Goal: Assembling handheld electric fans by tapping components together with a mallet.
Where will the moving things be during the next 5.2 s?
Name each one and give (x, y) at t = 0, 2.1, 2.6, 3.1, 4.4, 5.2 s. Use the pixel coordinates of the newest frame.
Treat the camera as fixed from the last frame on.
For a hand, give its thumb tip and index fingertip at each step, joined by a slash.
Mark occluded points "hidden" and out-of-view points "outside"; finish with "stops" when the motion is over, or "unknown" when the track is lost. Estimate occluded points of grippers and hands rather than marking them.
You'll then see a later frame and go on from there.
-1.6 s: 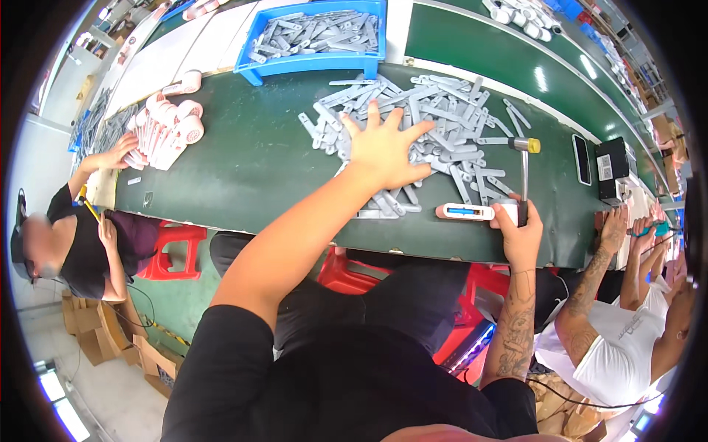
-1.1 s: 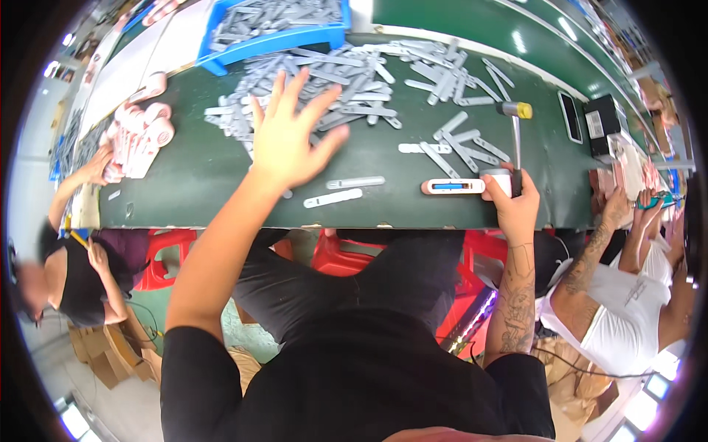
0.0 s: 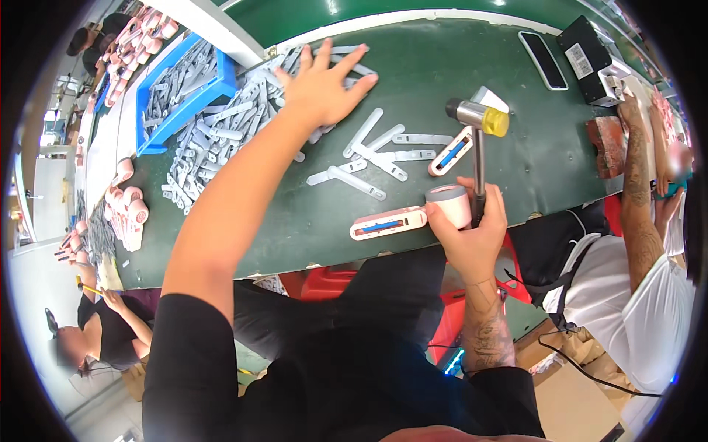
yellow-tipped mallet: (479, 149) (363, 142) (359, 143) (353, 150) (380, 219) (340, 242)
pile of gray plastic strips: (243, 127) (247, 142) stops
pink handheld fan: (415, 218) (302, 239) (288, 245) (304, 249) (279, 250) (276, 250)
gray plastic cover strip: hidden (292, 207) (302, 231) (300, 232) (309, 230) (308, 231)
left hand: (376, 80)/(363, 47) (288, 212)/(294, 200) (311, 229)/(311, 223) (306, 232)/(304, 222) (316, 229)/(314, 225) (307, 243)/(291, 230)
right hand: (431, 204)/(460, 183) (335, 207)/(371, 181) (332, 210)/(367, 184) (330, 212)/(367, 185) (402, 279)/(391, 242) (379, 281)/(355, 247)

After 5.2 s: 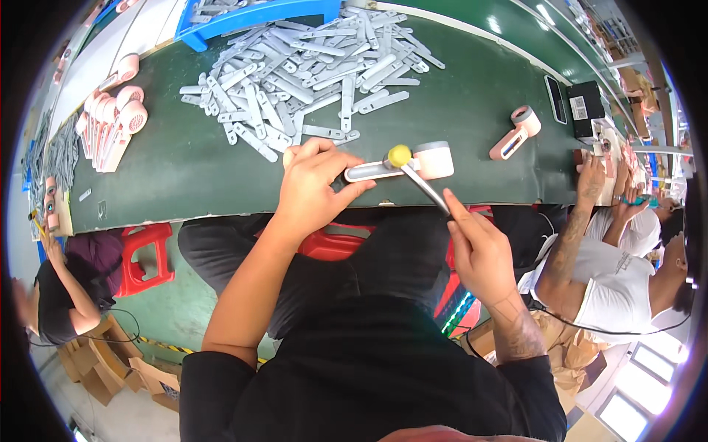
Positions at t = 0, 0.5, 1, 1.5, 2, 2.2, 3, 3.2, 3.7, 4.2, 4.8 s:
yellow-tipped mallet: (420, 182) (423, 163) (534, 84) (528, 115) (420, 108) (392, 100) (411, 99) (412, 108) (423, 177) (434, 170) (424, 167)
pink handheld fan: (400, 166) (396, 165) (418, 192) (158, 170) (154, 131) stops
pink handheld fan: hidden (532, 133) (521, 133) (504, 160) (409, 171) (380, 164) (398, 158) (395, 158) (391, 158) (391, 159) (384, 159)
gray plastic cover strip: (374, 170) (378, 166) (331, 191) hidden hidden hidden hidden hidden hidden hidden hidden
gray plastic cover strip: hidden hidden hidden hidden (305, 123) (311, 128) (363, 163) stops
left hand: (367, 183)/(357, 165) (369, 183)/(355, 136) (319, 201)/(325, 190) (142, 190)/(134, 185) (282, 139)/(292, 131) (289, 129)/(296, 116) (369, 165)/(377, 152) (369, 165)/(370, 155) (371, 165)/(368, 161) (374, 166)/(369, 162) (350, 180)/(342, 160)
right hand: (448, 223)/(443, 186) (452, 212)/(451, 173) (529, 110)/(534, 107) (513, 146)/(517, 133) (410, 157)/(433, 141) (383, 150)/(409, 135) (392, 148)/(417, 133) (418, 152)/(426, 132) (450, 218)/(449, 182) (449, 216)/(452, 181) (434, 218)/(427, 178)

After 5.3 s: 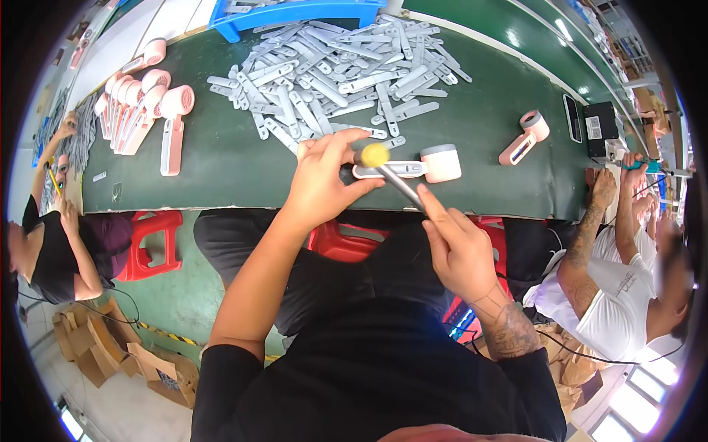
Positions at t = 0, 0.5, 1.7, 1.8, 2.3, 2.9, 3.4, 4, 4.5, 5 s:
yellow-tipped mallet: (398, 182) (542, 91) (418, 111) (416, 111) (413, 110) (403, 104) (397, 99) (400, 98) (403, 96) (434, 106)
pink handheld fan: (524, 138) (522, 139) (384, 178) (382, 177) (375, 176) (378, 174) (374, 169) (372, 166) (367, 167) (386, 175)
pink handheld fan: (409, 168) (429, 164) (179, 121) stops
gray plastic cover strip: (387, 169) (401, 165) hidden hidden hidden hidden hidden hidden hidden hidden
left hand: (376, 186)/(365, 137) (388, 180)/(397, 159) (241, 142)/(251, 122) (279, 149)/(292, 138) (279, 125)/(282, 118) (366, 156)/(366, 150) (363, 171)/(372, 157) (356, 170)/(365, 160) (273, 132)/(267, 105) (283, 134)/(276, 119)
right hand: (426, 226)/(415, 189) (522, 123)/(538, 107) (407, 170)/(431, 143) (403, 169)/(429, 141) (397, 167)/(425, 143) (391, 165)/(419, 140) (386, 163)/(413, 134) unknown

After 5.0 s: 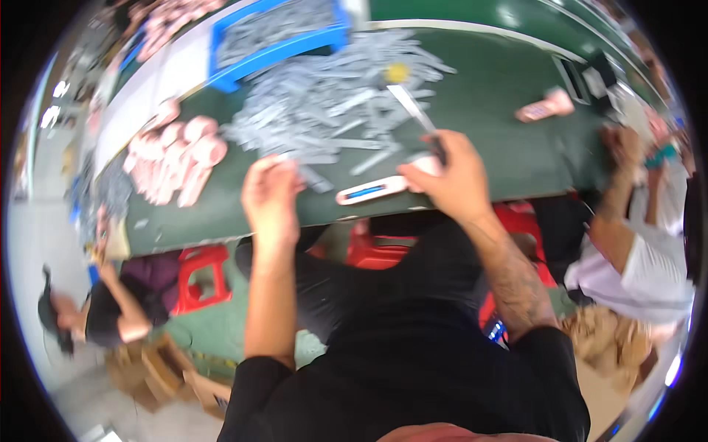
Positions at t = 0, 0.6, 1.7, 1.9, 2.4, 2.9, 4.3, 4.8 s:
yellow-tipped mallet: (413, 108) (413, 112) (412, 112) (410, 122) (431, 190) (451, 176) (520, 90) (558, 81)
pink handheld fan: (389, 183) (391, 182) (397, 181) (394, 181) (395, 183) (387, 183) (389, 183) (295, 227)
pink handheld fan: (547, 107) (547, 107) (547, 107) (547, 107) (547, 107) (547, 107) (547, 107) (532, 106)
gray plastic cover strip: (310, 177) (362, 196) (377, 191) (374, 192) (377, 191) (370, 190) (375, 190) (283, 237)
left hand: (287, 168)/(279, 156) (358, 199)/(354, 190) (382, 192)/(380, 186) (380, 192)/(378, 187) (381, 193)/(379, 188) (372, 203)/(359, 185) (378, 207)/(367, 173) (281, 249)/(276, 236)
right hand: (404, 169)/(428, 140) (402, 170)/(425, 143) (401, 170)/(424, 142) (429, 168)/(432, 141) (466, 224)/(457, 191) (466, 222)/(460, 184) (521, 128)/(528, 104) (542, 102)/(548, 100)

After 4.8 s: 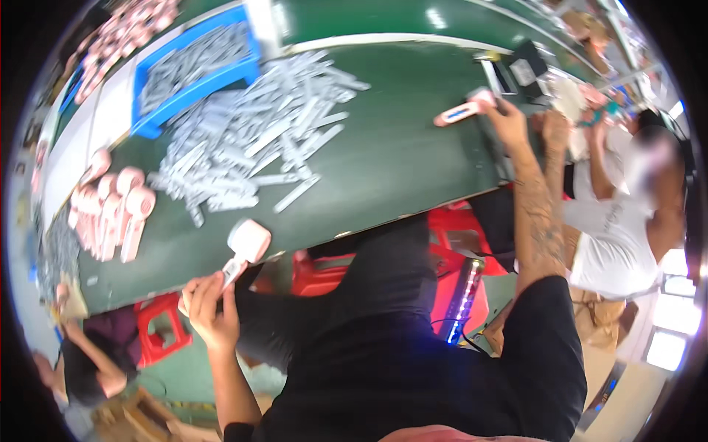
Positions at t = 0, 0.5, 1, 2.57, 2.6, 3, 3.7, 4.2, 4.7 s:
yellow-tipped mallet: (492, 80) (396, 138) (362, 158) (319, 130) (318, 130) (319, 132) (318, 134) (315, 129) (313, 130)
pink handheld fan: (234, 265) (144, 236) stops
pink handheld fan: (466, 108) (369, 198) (338, 218) (304, 188) (303, 189) (304, 190) (306, 193) (298, 188) (298, 187)
gray plastic cover strip: hidden hidden (286, 188) (282, 201) (281, 202) (282, 202) (282, 208) (275, 201) (274, 198)
left hand: (226, 288)/(218, 277) (171, 224)/(160, 221) (296, 198)/(288, 192) (291, 195)/(288, 189) (292, 195)/(288, 189) (291, 197)/(290, 189) (288, 203)/(289, 192) (282, 198)/(284, 186) (282, 192)/(281, 182)
right hand: (476, 103)/(483, 100) (388, 189)/(402, 174) (350, 210)/(375, 188) (309, 186)/(333, 163) (308, 187)/(333, 162) (307, 189)/(334, 164) (308, 192)/(334, 164) (304, 187)/(328, 157) (306, 187)/(327, 159)

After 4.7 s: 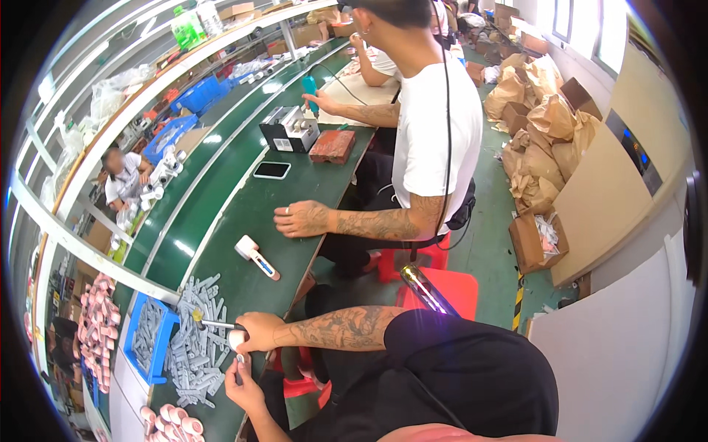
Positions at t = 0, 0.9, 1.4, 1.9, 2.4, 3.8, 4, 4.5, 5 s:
yellow-tipped mallet: (217, 323) (251, 327) (254, 337) (249, 344) (253, 370) (240, 294) (235, 295) (234, 307) (224, 311)
pink handheld fan: (239, 355) (222, 355) (221, 358) (225, 360) (226, 363) (186, 429) (171, 417) stops
pink handheld fan: (256, 256) (256, 256) (256, 256) (256, 256) (256, 256) (269, 337) (261, 342) (254, 350) (246, 351)
gray plastic cover strip: hidden hidden hidden hidden hidden hidden hidden (213, 388) (237, 371)
left hand: (238, 364)/(235, 359) (248, 358)/(245, 359) (247, 359)/(241, 359) (257, 369)/(248, 373) (260, 370)/(229, 365) (204, 439)/(199, 441) (189, 413)/(181, 412) (219, 390)/(212, 387) (240, 367)/(235, 362)
right hand: (241, 351)/(241, 328) (280, 329)/(256, 322) (280, 332)/(254, 329) (278, 342)/(251, 340) (278, 359)/(252, 359) (259, 312)/(270, 300) (254, 318)/(268, 305) (249, 335)/(265, 315) (240, 338)/(250, 314)

